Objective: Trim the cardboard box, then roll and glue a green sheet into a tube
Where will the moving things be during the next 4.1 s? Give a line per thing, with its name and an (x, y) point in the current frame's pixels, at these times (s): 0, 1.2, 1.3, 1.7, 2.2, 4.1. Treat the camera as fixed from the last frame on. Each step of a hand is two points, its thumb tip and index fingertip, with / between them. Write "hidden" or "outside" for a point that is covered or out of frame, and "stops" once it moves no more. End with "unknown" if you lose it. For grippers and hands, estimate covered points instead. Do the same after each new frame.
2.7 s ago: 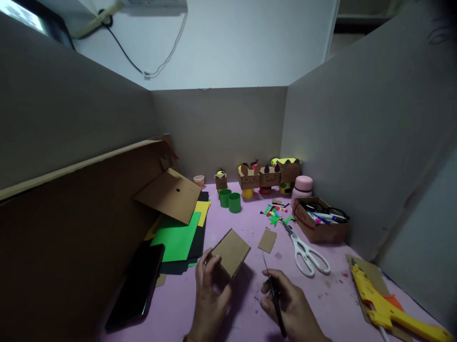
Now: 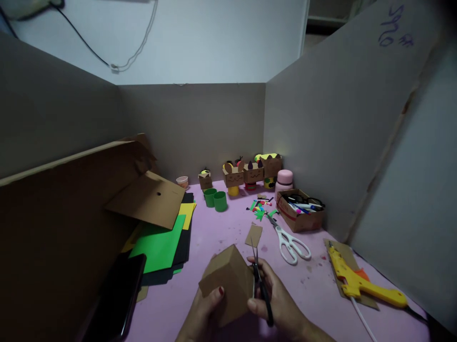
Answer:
small brown cardboard box: (228, 283) (208, 279) (207, 279) (208, 281) (208, 282) (205, 279)
black-handled scissors: (260, 282) (251, 287) stops
left hand: (220, 282)/(214, 257) (202, 282)/(196, 266) (202, 284)/(197, 267) (205, 284)/(202, 267) (205, 284)/(198, 268) (201, 285)/(199, 264)
right hand: (250, 308)/(248, 260) (248, 304)/(241, 282) (248, 305)/(242, 286) (250, 309)/(252, 304) (248, 307)/(253, 307) (246, 311)/(241, 288)

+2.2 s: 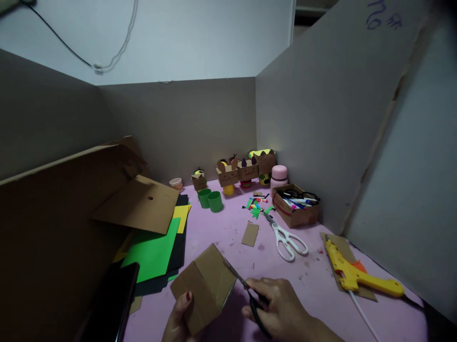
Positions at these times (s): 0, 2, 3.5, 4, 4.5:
small brown cardboard box: (204, 288) (200, 285) (213, 294) (214, 291) (215, 300)
black-handled scissors: (250, 294) (247, 292) (251, 288) (255, 280) (256, 283)
left hand: (200, 292)/(193, 274) (195, 293)/(194, 270) (206, 304)/(217, 271) (220, 315)/(209, 263) (222, 326)/(219, 273)
right hand: (245, 312)/(251, 311) (244, 316)/(238, 292) (248, 305)/(238, 287) (254, 293)/(245, 275) (262, 294)/(248, 281)

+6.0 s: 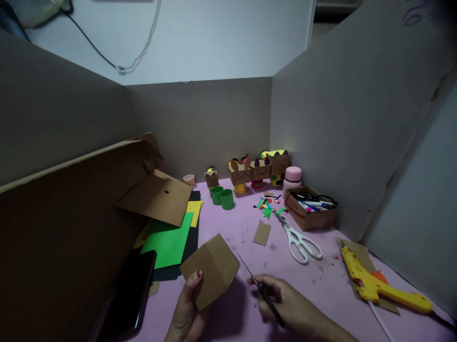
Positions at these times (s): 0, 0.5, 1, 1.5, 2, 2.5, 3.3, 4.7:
small brown cardboard box: (211, 270) (211, 272) (213, 274) (212, 276) (213, 274) (211, 272) (213, 269) (190, 264)
black-handled scissors: (261, 289) (258, 288) (260, 289) (261, 291) (261, 292) (261, 287) (257, 287) (272, 256)
left hand: (205, 273)/(200, 259) (206, 276)/(202, 261) (208, 279)/(201, 261) (204, 277)/(199, 262) (208, 277)/(201, 262) (209, 275)/(201, 259) (205, 267)/(212, 259) (175, 266)/(190, 252)
right hand: (251, 308)/(246, 288) (258, 310)/(252, 298) (257, 309)/(253, 297) (258, 308)/(254, 300) (257, 305)/(256, 302) (258, 306)/(253, 297) (255, 302)/(247, 279) (272, 268)/(271, 247)

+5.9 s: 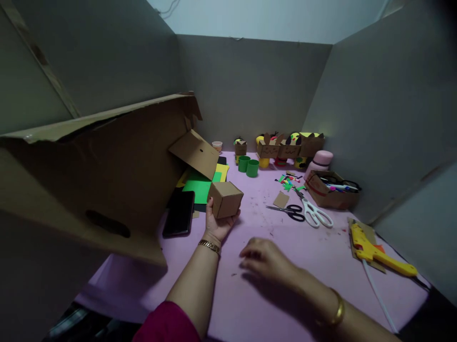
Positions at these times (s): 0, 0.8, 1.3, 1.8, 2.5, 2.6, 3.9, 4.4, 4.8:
small brown cardboard box: (225, 199) (226, 200) (229, 201) (228, 201) (236, 205) (238, 205) (239, 209) (239, 209) (248, 211)
black-handled scissors: (288, 211) (288, 211) (288, 211) (288, 211) (286, 213) (286, 215) (271, 220) (271, 220) (281, 214)
left hand: (214, 198)/(226, 195) (215, 198)/(224, 195) (219, 199)/(226, 194) (219, 198)/(226, 192) (224, 202)/(235, 199) (224, 203)/(235, 198) (231, 207)/(230, 201) (234, 208)/(231, 199) (248, 215)/(241, 193)
right hand: (251, 254)/(247, 254) (156, 304)/(153, 305) unknown

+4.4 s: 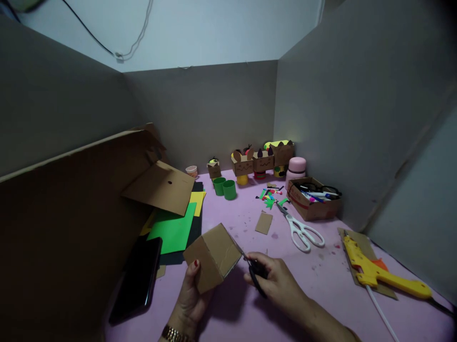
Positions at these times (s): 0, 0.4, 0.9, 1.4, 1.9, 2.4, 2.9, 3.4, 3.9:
small brown cardboard box: (213, 257) (219, 264) (223, 268) (222, 270) (223, 272) (216, 267) (221, 266) (211, 254) (209, 254)
black-handled scissors: (251, 266) (263, 254) (264, 257) (265, 259) (266, 261) (267, 254) (257, 256) (258, 258) (252, 272)
left hand: (203, 261)/(204, 243) (215, 275)/(211, 236) (220, 284)/(216, 236) (219, 286)/(218, 237) (219, 287)/(218, 238) (210, 277)/(214, 239) (209, 266)/(218, 260) (194, 251)/(208, 246) (194, 253)/(217, 253)
right hand: (247, 277)/(242, 266) (262, 267)/(254, 250) (272, 268)/(255, 252) (276, 270)/(258, 255) (271, 273)/(258, 259) (268, 267)/(258, 256) (255, 272)/(248, 254) (253, 271)/(248, 253) (253, 286)/(243, 263)

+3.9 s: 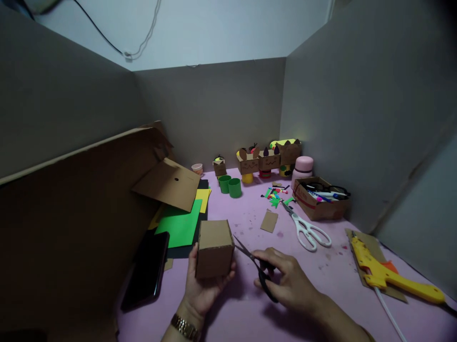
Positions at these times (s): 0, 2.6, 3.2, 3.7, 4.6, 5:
small brown cardboard box: (215, 248) (213, 238) (221, 251) (239, 250) (236, 247) (238, 252)
black-handled scissors: (258, 266) hidden (315, 190) stops
left hand: (201, 246)/(223, 247) (207, 240)/(210, 229) (217, 253)/(220, 239) (216, 253)/(212, 229) (241, 271)/(221, 231) (242, 268)/(218, 234)

